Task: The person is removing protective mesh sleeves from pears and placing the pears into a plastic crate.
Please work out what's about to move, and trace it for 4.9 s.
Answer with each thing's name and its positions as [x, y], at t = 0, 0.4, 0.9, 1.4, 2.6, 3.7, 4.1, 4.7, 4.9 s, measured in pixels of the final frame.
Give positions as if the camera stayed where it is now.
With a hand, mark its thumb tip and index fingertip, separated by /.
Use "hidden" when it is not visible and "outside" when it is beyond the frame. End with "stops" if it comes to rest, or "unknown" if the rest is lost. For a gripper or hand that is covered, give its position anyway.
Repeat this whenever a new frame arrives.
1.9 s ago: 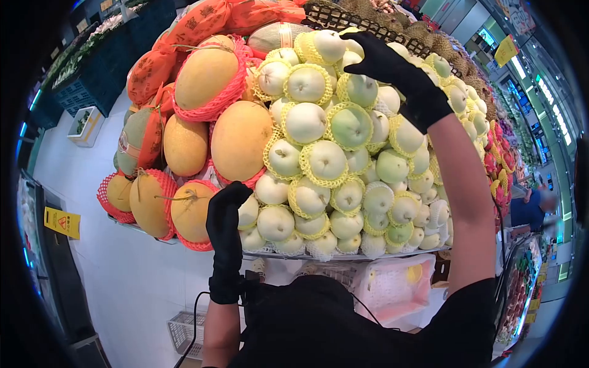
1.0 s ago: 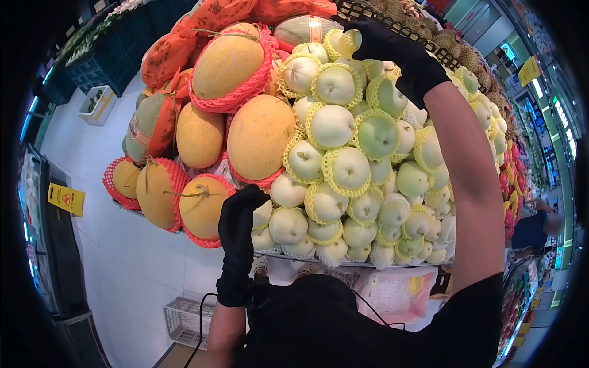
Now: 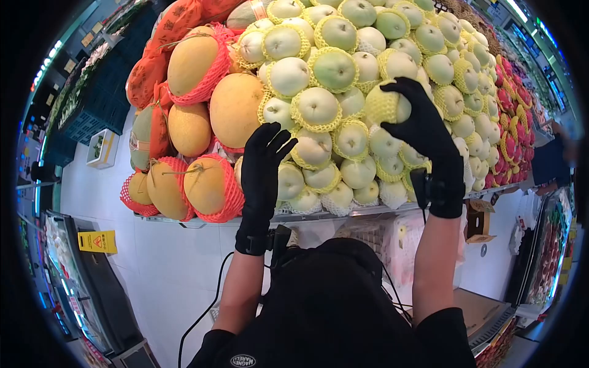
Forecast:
pale white pear: [391, 104] [386, 176] [385, 181] [384, 164] [360, 158] [417, 194] [420, 198] [402, 200] [382, 206]
yellow foam mesh sleeve: [380, 104] [377, 174] [368, 179] [364, 167] [345, 166] [358, 164] [339, 167] [288, 170] [279, 171]
left hand: [265, 148]/[267, 128] [297, 169]/[305, 151] [367, 184]/[364, 161] [366, 185]/[353, 152] [337, 166]/[337, 152] [340, 166]/[352, 159] [332, 174]/[336, 160] [294, 185]/[288, 164] [283, 183]/[278, 164]
right hand: [387, 126]/[388, 89] [379, 196]/[384, 162] [374, 202]/[381, 162] [385, 192]/[394, 150] [386, 191]/[396, 154] [391, 212]/[408, 161] [395, 218]/[410, 169] [404, 200]/[392, 183] [366, 223]/[389, 179]

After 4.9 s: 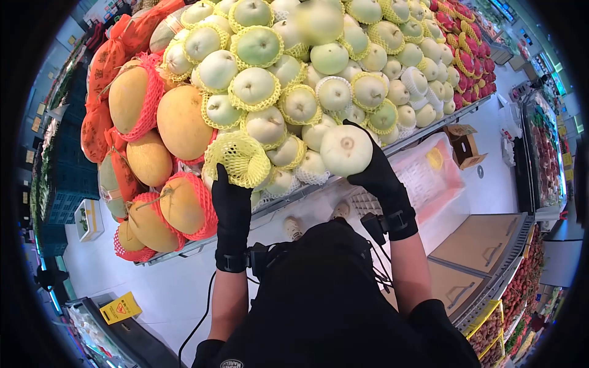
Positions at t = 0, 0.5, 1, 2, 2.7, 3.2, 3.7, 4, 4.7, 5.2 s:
pale white pear: [346, 150] [356, 164] [402, 164] [432, 182] [403, 191] [396, 194] stops
yellow foam mesh sleeve: [237, 160] [253, 158] [289, 150] [364, 152] [362, 158] [365, 159] [381, 172] [404, 178] [435, 175] [442, 178]
left hand: [245, 170]/[234, 155] [247, 164]/[252, 152] [304, 163]/[292, 145] [382, 162]/[376, 148] [380, 159]/[371, 152] [384, 166]/[376, 155] [390, 166]/[385, 164] [412, 169]/[407, 171] [394, 162]/[389, 156] [388, 153]/[383, 146]
right hand: [342, 176]/[349, 125] [352, 188]/[361, 139] [388, 180]/[405, 147] [425, 190]/[434, 173] [396, 198]/[404, 188] [394, 193]/[399, 191] [419, 172]/[418, 177] [427, 167]/[421, 167] [445, 175]/[446, 175] [462, 177]/[464, 180]

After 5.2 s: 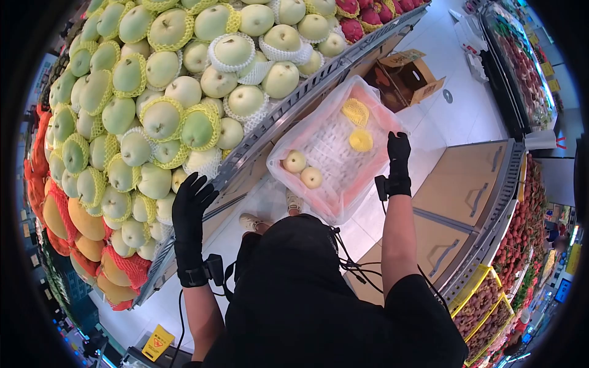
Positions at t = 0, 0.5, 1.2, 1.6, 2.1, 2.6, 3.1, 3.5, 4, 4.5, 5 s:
yellow foam mesh sleeve: [361, 141] [359, 143] [375, 133] stops
left hand: [192, 189]/[197, 175] [196, 197]/[197, 183] [203, 191]/[206, 177] [161, 195]/[175, 185] [127, 233]/[138, 226] [121, 244]/[126, 235] [102, 247]/[106, 247] [93, 244]/[94, 237] [82, 231]/[83, 223] [80, 219]/[83, 211] [75, 206]/[81, 199]
right hand: [390, 132]/[397, 133] [356, 155]/[358, 148] [381, 133]/[382, 132] [355, 112]/[354, 103] [297, 112]/[292, 112] [251, 137]/[249, 140] [191, 159]/[193, 160] [145, 159]/[144, 156] [123, 138]/[129, 137] [116, 120]/[125, 112] [95, 68]/[86, 57]

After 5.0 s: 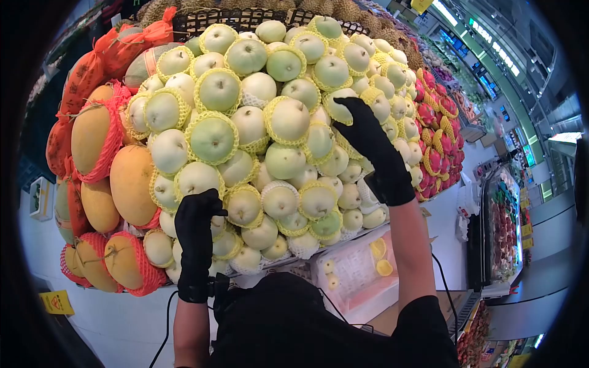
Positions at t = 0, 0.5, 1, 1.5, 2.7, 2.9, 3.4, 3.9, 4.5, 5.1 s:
green pear: [328, 27] [328, 27] [325, 28] [319, 31] [345, 17] [355, 29] [340, 103] [272, 193] [218, 227] [223, 245]
yellow foam mesh sleeve: [316, 27] [316, 27] [315, 29] [311, 31] [338, 19] [346, 31] [328, 104] [258, 194] [211, 224] [209, 237]
left hand: [196, 200]/[210, 201] [221, 189]/[232, 188] [227, 180]/[237, 185] [222, 179]/[233, 184] [220, 182]/[230, 182] [216, 189]/[223, 182] [216, 208]/[221, 197] [226, 218]/[237, 200] [202, 232]/[218, 217] [202, 251]/[211, 234]
right hand: [336, 124]/[338, 102] [344, 57]/[341, 34] [332, 43]/[318, 14] [328, 42]/[309, 17] [349, 29]/[335, 4] [359, 43]/[346, 15] [348, 127]/[329, 89] [286, 221]/[251, 190] [215, 259]/[209, 211] [212, 266]/[233, 226]

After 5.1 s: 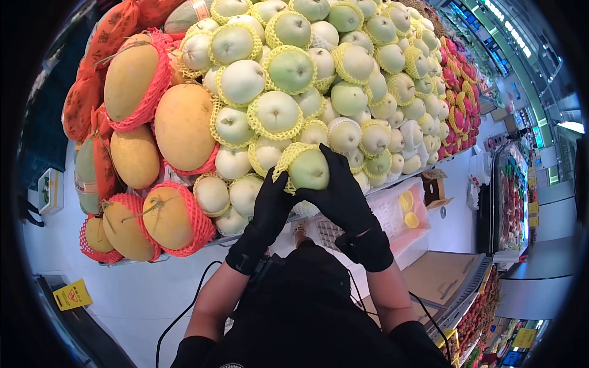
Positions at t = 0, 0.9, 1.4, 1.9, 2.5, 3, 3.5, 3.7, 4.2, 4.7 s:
green pear: [308, 170] [389, 187] [401, 187] [424, 177] [410, 181] [421, 177] [422, 179] [426, 183] [425, 183] [426, 177]
yellow foam mesh sleeve: [290, 166] [362, 182] [374, 191] [343, 175] [323, 181] [324, 181] [329, 180] [333, 178] [337, 178] [340, 179]
left hand: [288, 177]/[292, 162] [362, 187]/[360, 179] [372, 198]/[370, 185] [337, 180]/[340, 174] [329, 194]/[321, 177] [328, 195]/[326, 180] [331, 191]/[329, 178] [333, 187]/[332, 176] [338, 187]/[336, 175] [346, 193]/[341, 176]
right hand: [300, 192]/[324, 148] [382, 205]/[393, 169] [410, 195]/[399, 174] [416, 185]/[419, 169] [420, 184]/[405, 169] [409, 188]/[417, 168] [417, 187]/[422, 159] [411, 196]/[430, 165] [412, 195]/[428, 166] [423, 186]/[424, 164]

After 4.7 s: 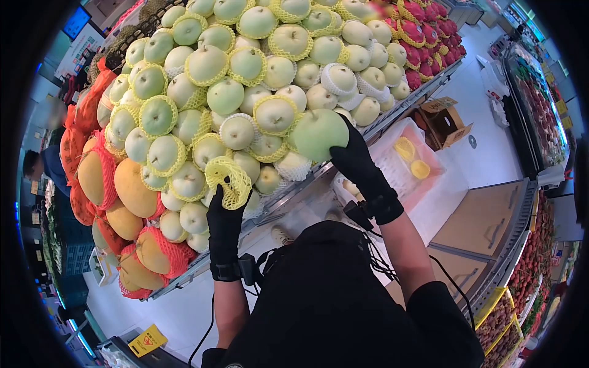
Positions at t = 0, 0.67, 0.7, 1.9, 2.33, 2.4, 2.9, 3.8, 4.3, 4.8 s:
green pear: [321, 134] [352, 127] [353, 128] [391, 186] [377, 211] [376, 212] [372, 215] [394, 202] stops
yellow foam mesh sleeve: [228, 182] [238, 181] [239, 181] [308, 174] [311, 173] [311, 173] [310, 175] [378, 186] [414, 172] [421, 168]
left hand: [239, 194]/[232, 178] [254, 194]/[243, 178] [255, 194]/[243, 178] [316, 189]/[309, 174] [311, 179]/[311, 172] [311, 180]/[311, 173] [314, 184]/[311, 174] [374, 180]/[373, 182] [335, 176]/[335, 171] [335, 185]/[334, 176]
right hand: [324, 149]/[325, 117] [334, 148]/[349, 118] [335, 149]/[350, 118] [390, 191]/[397, 175] [376, 213]/[380, 204] [375, 214]/[379, 206] [372, 213]/[375, 208] [385, 180]/[384, 181] [418, 176]/[421, 177] [423, 176]/[423, 175]

